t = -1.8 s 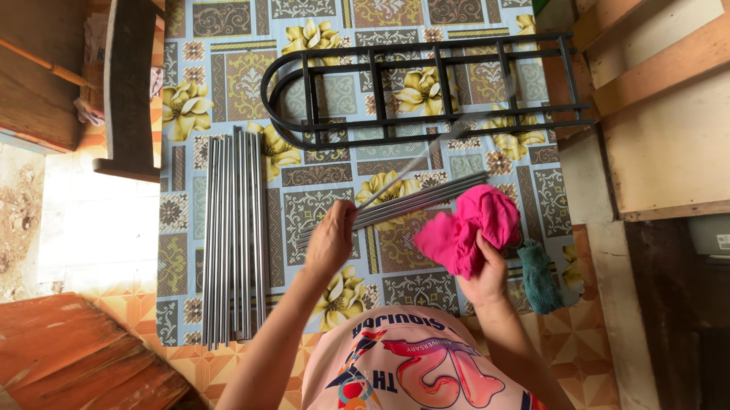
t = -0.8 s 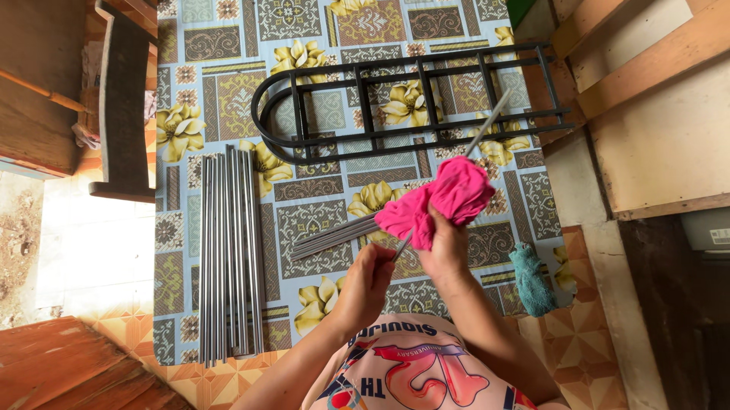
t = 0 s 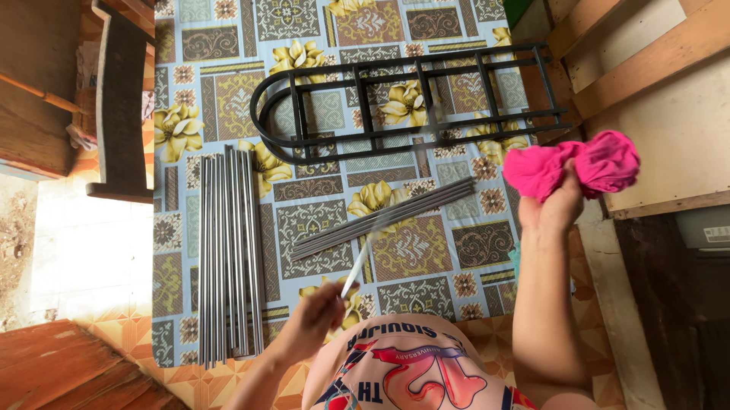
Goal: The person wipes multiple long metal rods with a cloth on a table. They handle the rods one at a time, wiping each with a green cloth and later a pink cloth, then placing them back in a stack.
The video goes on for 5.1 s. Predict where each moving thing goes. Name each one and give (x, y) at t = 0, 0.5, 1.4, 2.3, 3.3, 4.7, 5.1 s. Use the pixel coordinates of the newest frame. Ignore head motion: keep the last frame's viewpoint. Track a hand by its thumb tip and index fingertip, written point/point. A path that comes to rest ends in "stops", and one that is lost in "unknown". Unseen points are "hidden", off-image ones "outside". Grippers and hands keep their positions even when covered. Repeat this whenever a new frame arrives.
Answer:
pink cloth: (573, 166) (393, 214) (375, 254) (439, 244) (463, 238) (502, 181) (537, 172)
long silver metal rod: (382, 216) (375, 171) (300, 181) (261, 247) stops
long silver metal rod: hidden hidden hidden hidden (382, 217) (437, 234) (416, 252)
left hand: (342, 301)/(357, 286) (382, 260)/(386, 255) (312, 190)/(322, 188) (268, 248)/(263, 248) (331, 230)/(329, 235) (367, 299)/(371, 293) (333, 316)/(338, 311)
right hand: (562, 156)/(557, 143) (386, 232)/(381, 214) (375, 275)/(366, 255) (439, 261)/(436, 235) (462, 250)/(463, 229) (495, 179)/(502, 164) (544, 168)/(535, 162)

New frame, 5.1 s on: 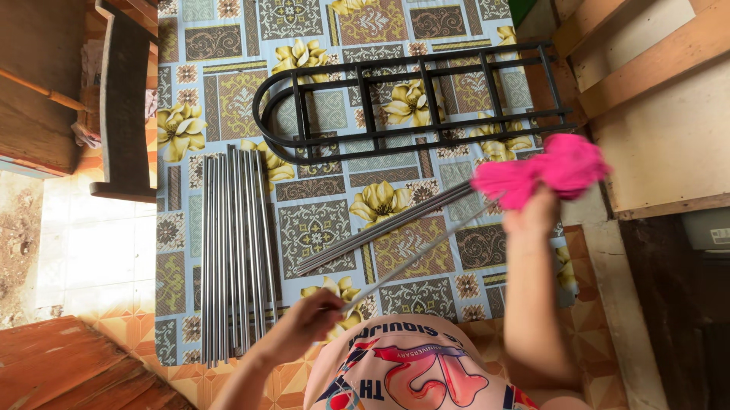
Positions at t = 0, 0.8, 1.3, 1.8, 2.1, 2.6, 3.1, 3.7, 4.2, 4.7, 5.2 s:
pink cloth: (542, 173) (410, 218) (381, 241) (408, 267) (451, 245) (449, 243) (453, 242) (480, 234) (415, 211) (450, 191) (544, 163)
long silver metal rod: (420, 253) (395, 175) (343, 186) (238, 174) (261, 230) (275, 251) (267, 251) stops
long silver metal rod: hidden hidden hidden hidden hidden hidden (386, 223) (397, 188) (435, 137) (441, 192) (431, 249)
left hand: (337, 316)/(342, 312) (367, 230)/(370, 231) (343, 185)/(354, 188) (259, 185)/(272, 183) (269, 225)/(260, 224) (281, 246)/(274, 247) (327, 240)/(317, 231) (352, 242)/(350, 241) (393, 243)/(394, 235) (387, 272)/(385, 269) (349, 312)/(352, 304)
right hand: (549, 169)/(540, 163) (403, 227)/(400, 208) (376, 256)/(372, 231) (415, 284)/(408, 245) (452, 257)/(447, 235) (450, 257)/(446, 233) (454, 253)/(451, 232) (490, 242)/(486, 217) (403, 223)/(406, 206) (441, 196)/(445, 182) (544, 163)/(538, 156)

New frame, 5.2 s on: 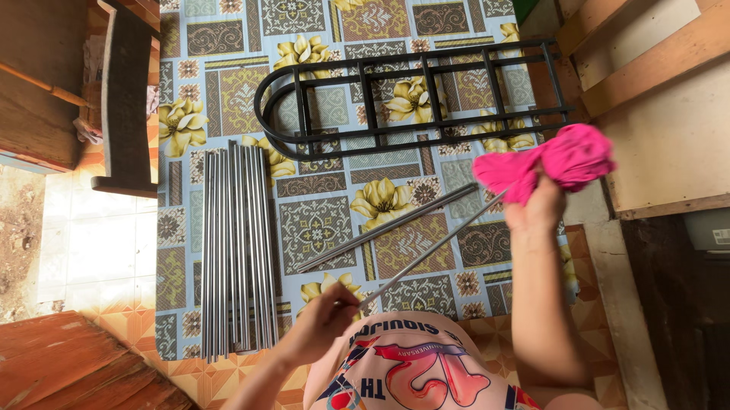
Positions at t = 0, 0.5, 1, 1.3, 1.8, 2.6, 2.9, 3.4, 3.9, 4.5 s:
pink cloth: (547, 163) (409, 204) (379, 231) (377, 234) (381, 260) (452, 239) (455, 237) (481, 231) (481, 227) (421, 209)
long silver metal rod: (433, 247) (350, 160) (335, 184) (334, 186) (281, 195) (275, 246) stops
long silver metal rod: hidden hidden hidden hidden (388, 227) (388, 227) (388, 227) (390, 225) (393, 167) (440, 156)
left hand: (351, 310)/(354, 301) (378, 245)/(379, 237) (340, 199)/(352, 195) (336, 191)/(350, 189) (280, 192)/(292, 188) (279, 246)/(276, 251) (280, 244)/(273, 246) (349, 251)/(345, 244) (358, 239)/(359, 235) (393, 241)/(393, 235)
right hand: (548, 163)/(542, 156) (412, 217)/(404, 201) (370, 246)/(362, 232) (373, 253)/(369, 229) (382, 280)/(373, 259) (451, 252)/(449, 229) (454, 249)/(452, 227) (481, 236)/(480, 219) (492, 232)/(485, 209) (407, 215)/(413, 199)

